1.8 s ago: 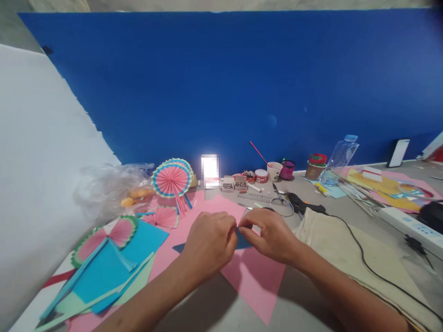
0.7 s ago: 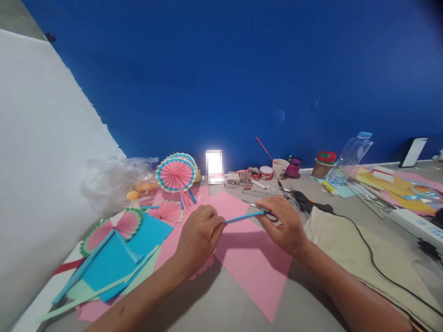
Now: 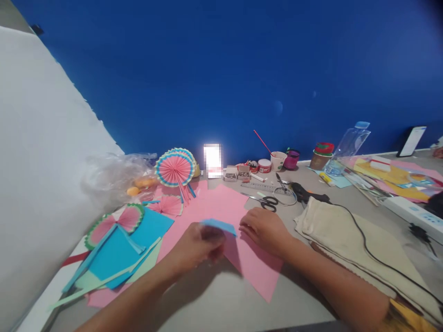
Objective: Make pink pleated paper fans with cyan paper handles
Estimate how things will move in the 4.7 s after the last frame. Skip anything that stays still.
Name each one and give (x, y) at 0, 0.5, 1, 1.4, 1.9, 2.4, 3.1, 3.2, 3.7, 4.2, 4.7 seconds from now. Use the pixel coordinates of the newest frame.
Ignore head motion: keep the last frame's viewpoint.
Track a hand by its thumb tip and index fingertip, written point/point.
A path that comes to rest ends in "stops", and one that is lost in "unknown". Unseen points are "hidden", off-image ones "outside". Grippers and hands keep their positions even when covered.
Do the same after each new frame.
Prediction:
folded cyan paper strip: (219, 227) (219, 274) (209, 254) (239, 224) (232, 226) (236, 226) stops
left hand: (226, 233)/(223, 244) (219, 242)/(218, 227) (225, 228)/(229, 217) (229, 235)/(229, 236) (228, 237)/(229, 243) (226, 235)/(232, 237) (235, 235)/(234, 239) (234, 234)/(233, 239) (234, 237)/(234, 241) (233, 236)/(239, 239) (234, 243)/(237, 246)
right hand: (240, 227)/(243, 229) (230, 253)/(226, 239) (241, 224)/(238, 229) (254, 229)/(258, 237) (256, 233)/(258, 240) (259, 229)/(261, 237) (263, 230)/(264, 232) stops

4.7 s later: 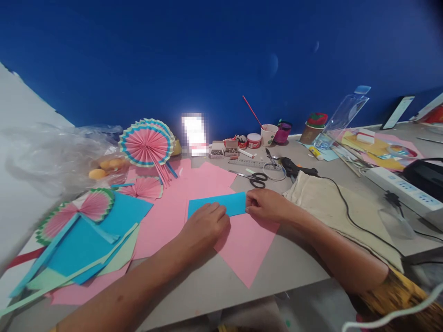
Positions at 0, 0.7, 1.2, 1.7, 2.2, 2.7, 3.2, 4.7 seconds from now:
folded cyan paper strip: (221, 204) (222, 201) (223, 202) (224, 203) (225, 204) (206, 211) (205, 212) (207, 207)
left hand: (220, 223)/(224, 225) (229, 225)/(237, 216) (237, 233)/(242, 215) (245, 246)/(247, 215) (241, 246)/(241, 218) (192, 215)/(197, 217) (190, 220)/(187, 229) (193, 214)/(195, 216)
right hand: (251, 209)/(252, 210) (255, 206)/(244, 213) (253, 209)/(250, 212) (245, 203)/(245, 206) (243, 203)/(246, 205) (223, 208)/(227, 216) (219, 212)/(225, 218) (224, 213)/(222, 219)

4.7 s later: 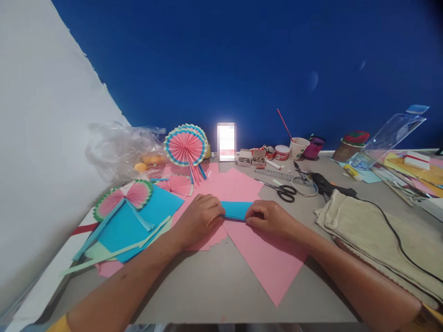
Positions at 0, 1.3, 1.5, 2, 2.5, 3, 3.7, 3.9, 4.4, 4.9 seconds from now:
folded cyan paper strip: (236, 210) (242, 208) (242, 208) (240, 210) (246, 210) (247, 208) (243, 211) (244, 212) (254, 208) (251, 207)
left hand: (222, 215)/(223, 218) (239, 218)/(238, 223) (235, 217)/(235, 224) (216, 214)/(218, 222) (237, 213)/(239, 222) (250, 215)/(240, 222) (223, 217)/(222, 221) (206, 213)/(205, 220) (238, 217)/(238, 222) (245, 209)/(246, 213)
right hand: (252, 219)/(250, 225) (249, 220)/(247, 225) (250, 220)/(248, 227) (251, 220)/(250, 227) (253, 215)/(249, 222) (255, 210)/(253, 215) (256, 211)/(254, 216) (256, 212)/(255, 217) (268, 195)/(266, 200) (255, 207)/(253, 212)

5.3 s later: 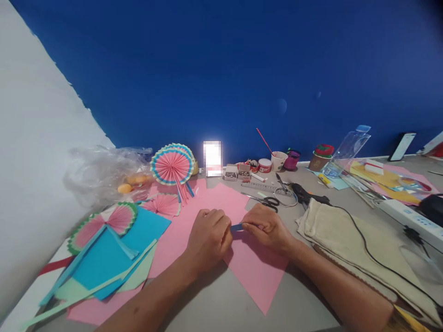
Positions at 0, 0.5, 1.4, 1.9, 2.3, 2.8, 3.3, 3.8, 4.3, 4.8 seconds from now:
folded cyan paper strip: (237, 228) (245, 202) (235, 217) (236, 220) (237, 227) (227, 207) (233, 228) (228, 267) (228, 260) (232, 235)
left hand: (226, 225)/(227, 234) (190, 198)/(192, 199) (222, 220)/(224, 226) (227, 227)/(232, 232) (228, 226)/(233, 230) (209, 207)/(208, 215) (226, 223)/(227, 221) (238, 245)/(235, 244) (234, 238)/(227, 240) (227, 232)/(219, 230)
right hand: (244, 222)/(243, 231) (265, 195)/(265, 205) (254, 215)/(248, 214) (243, 228)/(241, 227) (245, 228)/(248, 231) (268, 194)/(262, 194) (254, 212)/(253, 217) (246, 238)/(252, 238) (247, 240)/(247, 236) (247, 225)/(251, 232)

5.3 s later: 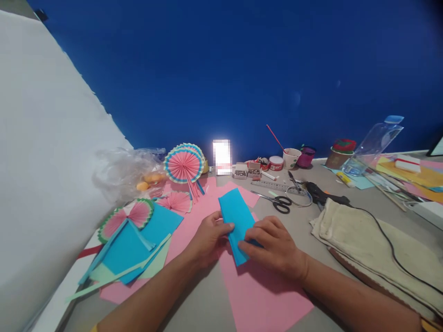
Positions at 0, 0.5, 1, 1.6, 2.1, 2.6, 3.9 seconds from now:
folded cyan paper strip: (238, 224) (249, 233) (249, 249) (250, 226) (210, 192) (193, 183) (192, 190)
pink paper sheet: (260, 284) (260, 284) (260, 284) (260, 284) (252, 259) (245, 248) (221, 248)
left hand: (238, 221)/(234, 219) (244, 235)/(244, 227) (237, 219)/(231, 222) (244, 230)/(238, 233) (212, 199)/(208, 201) (198, 193)/(191, 196) (196, 196)/(189, 201)
right hand: (248, 242)/(240, 246) (252, 213)/(249, 216) (244, 227)/(244, 235) (257, 205)/(259, 220) (235, 251)/(230, 227) (237, 237)/(231, 217) (208, 247)/(209, 224)

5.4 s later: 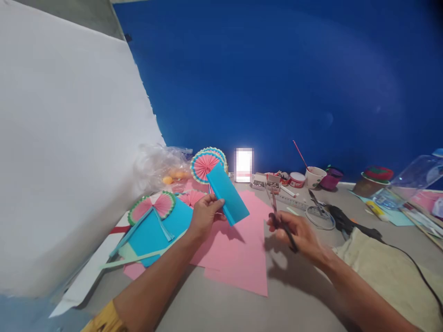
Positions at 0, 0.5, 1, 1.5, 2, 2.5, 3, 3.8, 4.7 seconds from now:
folded cyan paper strip: (228, 194) (231, 190) (238, 194) (236, 193) (238, 194) (238, 194) (238, 194) (242, 197) (246, 203)
black-handled scissors: (279, 221) (260, 243) (259, 241) (259, 238) (259, 239) (258, 241) (258, 241) stops
left hand: (227, 198)/(222, 201) (230, 197)/(225, 199) (240, 207)/(235, 200) (239, 206)/(233, 200) (240, 207)/(234, 201) (240, 207)/(233, 200) (240, 207)/(234, 200) (243, 211)/(237, 203) (246, 216)/(240, 206)
right hand: (273, 230)/(270, 228) (254, 253)/(270, 256) (256, 253)/(258, 266) (265, 245)/(258, 270) (259, 248)/(259, 268) (259, 258)/(265, 270) (259, 259)/(269, 269) (257, 259)/(264, 273) (254, 256)/(261, 273)

